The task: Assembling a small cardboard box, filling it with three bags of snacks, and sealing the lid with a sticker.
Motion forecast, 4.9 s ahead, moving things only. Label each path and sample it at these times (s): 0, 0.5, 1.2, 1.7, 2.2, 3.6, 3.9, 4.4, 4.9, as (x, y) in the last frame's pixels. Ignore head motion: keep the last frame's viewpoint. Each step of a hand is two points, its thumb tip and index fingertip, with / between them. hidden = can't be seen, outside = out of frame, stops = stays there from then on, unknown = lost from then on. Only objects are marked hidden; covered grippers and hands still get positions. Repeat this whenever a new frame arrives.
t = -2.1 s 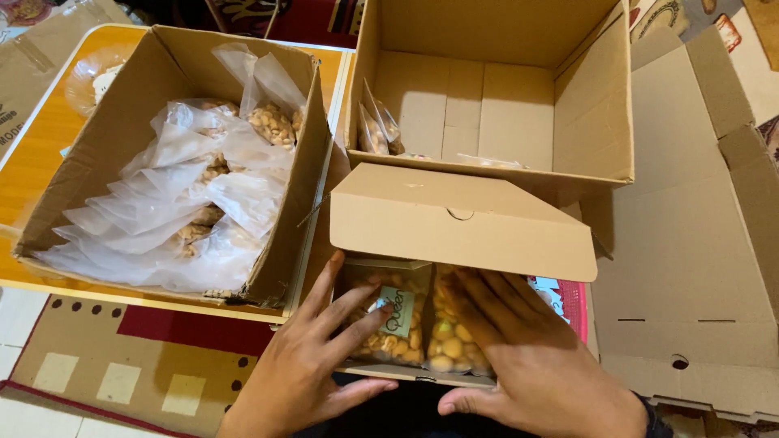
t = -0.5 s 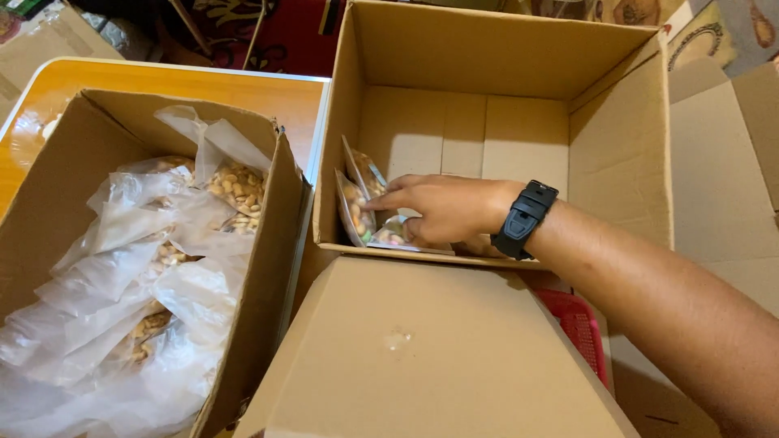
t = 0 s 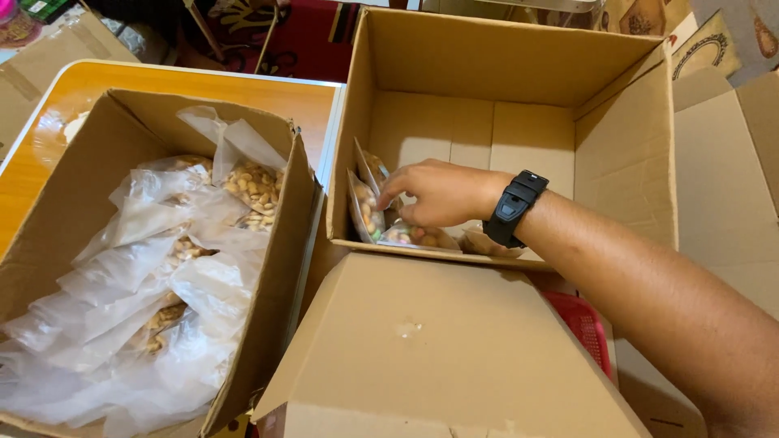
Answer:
bag of pastel round cookies: (365, 209) (358, 212) (607, 182) outside outside outside outside outside outside
bag of golden nuts: hidden hidden outside outside outside outside outside outside (439, 418)
right hand: (400, 207)/(382, 205) (371, 224)/(382, 226) (755, 118)/(725, 112) outside outside outside/(544, 375) outside/(471, 369) outside/(425, 385) (491, 414)/(468, 347)

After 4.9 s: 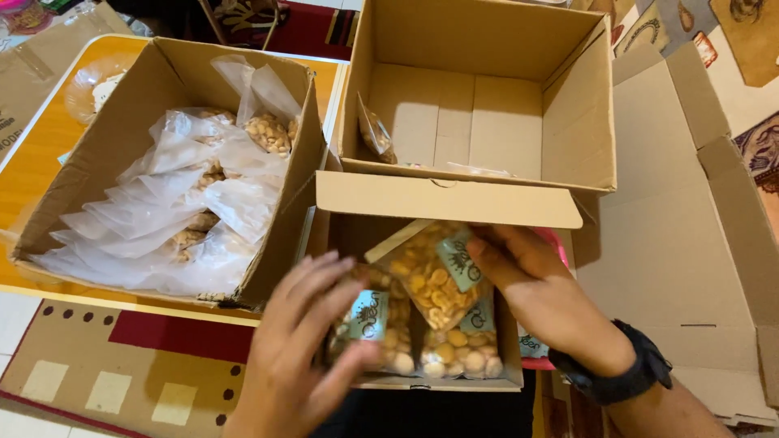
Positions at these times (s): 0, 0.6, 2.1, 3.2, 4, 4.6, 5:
bag of golden nuts: (432, 270) hidden (448, 280) stops
strip of round stickers: hidden hidden (519, 308) (561, 334) (561, 347) (546, 328) (558, 341)
left hand: (382, 348)/(365, 279) (394, 392)/(379, 313) outside (580, 367)/(577, 350) (586, 378)/(595, 372) (563, 401)/(546, 350) (551, 376)/(560, 379)
right hand: (471, 245)/(454, 215) (439, 271)/(413, 240) (567, 339)/(563, 329) (567, 365)/(585, 362) (600, 376)/(589, 359) (586, 369)/(563, 356) (571, 368)/(586, 348)

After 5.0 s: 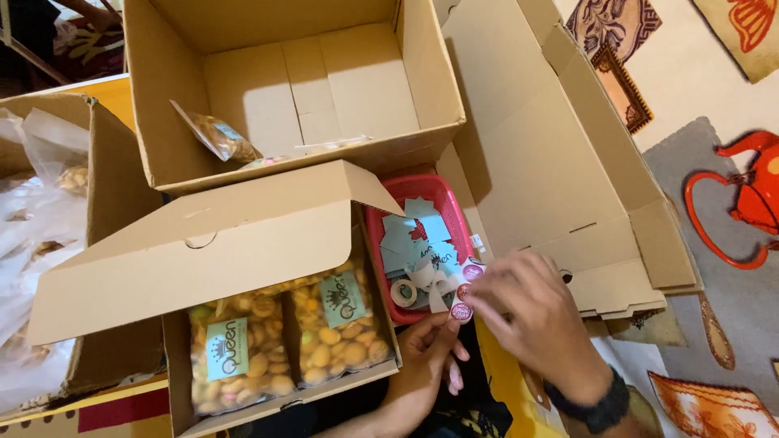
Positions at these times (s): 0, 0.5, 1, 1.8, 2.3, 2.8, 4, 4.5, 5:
strip of round stickers: (455, 287) (454, 294) (461, 306) (456, 317) (447, 312) (440, 316) hidden hidden hidden
round red sticker: (461, 311) (463, 322) hidden hidden (462, 346) (482, 349) (336, 362) (338, 353) (342, 350)
round red sticker: hidden (457, 303) (465, 313) (461, 338) (451, 328) (443, 325) hidden hidden hidden
round purple sticker: hidden (455, 282) (441, 313) (441, 313) (441, 313) (441, 313) hidden hidden hidden
left hand: (457, 324)/(470, 322) (462, 339)/(478, 331) (481, 384)/(484, 395) (462, 355)/(469, 353) (456, 362)/(469, 350) (447, 411)/(443, 383) (316, 362)/(331, 367) (312, 356)/(324, 363) (323, 344)/(322, 343)
right hand: (463, 313)/(470, 289) (474, 335)/(464, 318) (486, 326)/(479, 319) (476, 360)/(477, 348) (471, 357)/(465, 342) (493, 349)/(489, 336) (355, 364)/(353, 346) (355, 349)/(355, 344) (359, 343)/(374, 335)

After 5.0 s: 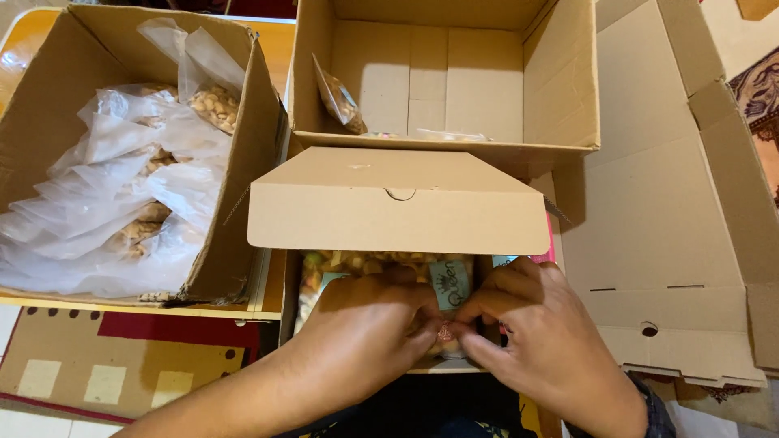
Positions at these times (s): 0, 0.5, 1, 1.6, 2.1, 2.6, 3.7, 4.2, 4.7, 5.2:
strip of round stickers: hidden hidden (522, 319) (521, 326) (547, 321) (554, 323) (523, 325) (514, 316) (514, 316) hidden
round red sticker: hidden hidden (523, 336) (512, 345) (528, 336) (539, 347) (553, 334) (515, 381) (384, 372) (334, 365)
round purple sticker: hidden hidden (517, 320) (512, 329) (533, 316) (535, 329) (512, 321) (512, 321) (512, 321) hidden
left hand: (436, 321)/(429, 320) (444, 329)/(421, 310) outside (508, 377)/(510, 363) (519, 348)/(521, 354) (529, 364)/(540, 355) (517, 355)/(513, 355) outside (379, 376)/(388, 373) (332, 364)/(341, 361)
right hand: (460, 330)/(478, 328) (457, 321)/(483, 316) (545, 310)/(543, 303) (524, 352)/(524, 358) (543, 360)/(544, 342) (548, 361)/(551, 346) (559, 352)/(559, 334) (524, 398)/(527, 376) (383, 399)/(381, 382) (366, 369)/(362, 347)

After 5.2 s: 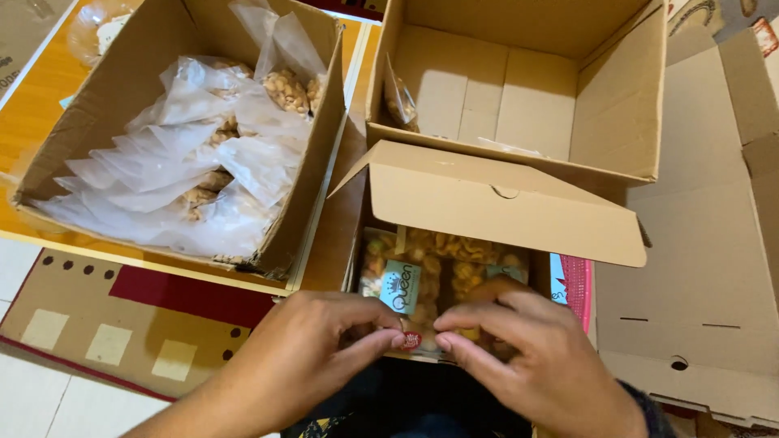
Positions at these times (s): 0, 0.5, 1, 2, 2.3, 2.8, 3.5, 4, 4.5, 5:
strip of round stickers: hidden hidden hidden hidden hidden hidden hidden (557, 329) (567, 337) (579, 334)
round red sticker: (410, 341) (394, 317) (397, 322) (396, 324) (397, 327) (395, 323) stops
round purple sticker: hidden hidden hidden hidden hidden hidden hidden (550, 334) (559, 343) (573, 346)
left hand: (409, 340)/(410, 339) (384, 323)/(385, 320) (387, 326)/(387, 324) (386, 326)/(381, 326) (390, 323)/(380, 309) (393, 319)/(371, 309) (395, 334)/(378, 333) (522, 414)/(520, 409) (557, 366)/(549, 354) (560, 359)/(566, 354)
right hand: (436, 350)/(434, 329) (403, 326)/(410, 336) (407, 333)/(407, 330) (406, 334)/(415, 345) (406, 330)/(405, 316) (408, 322)/(422, 305) (480, 341)/(483, 337) (559, 345)/(558, 333) (567, 355)/(562, 352) (586, 362)/(594, 344)

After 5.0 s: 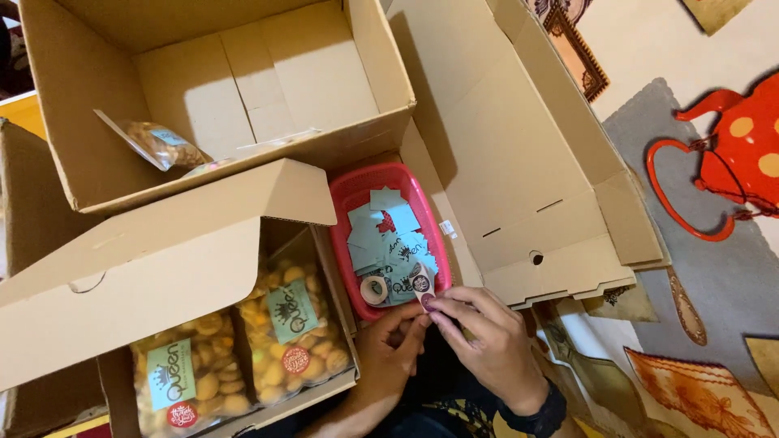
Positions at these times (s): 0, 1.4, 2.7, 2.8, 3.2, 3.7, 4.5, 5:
small cardboard box with hinged lid: (183, 314) (183, 314) (183, 314) (183, 314) (183, 314) (183, 314) (183, 314) (185, 296)
strip of round stickers: (424, 290) (394, 298) (394, 298) (394, 298) (394, 298) (394, 298) (394, 298) hidden
round purple sticker: (427, 302) (357, 353) hidden hidden hidden hidden hidden (253, 253)
left hand: (427, 316)/(436, 306) outside (170, 306)/(163, 255) (172, 303)/(166, 253) (138, 278)/(136, 250) (181, 315)/(175, 268) outside (2, 371)/outside
right hand: (433, 316)/(430, 297) (356, 362)/(357, 352) (230, 283)/(200, 213) (233, 280)/(203, 212) (313, 207)/(291, 167) (242, 274)/(200, 222) (360, 236)/(370, 186) (325, 227)/(330, 163)

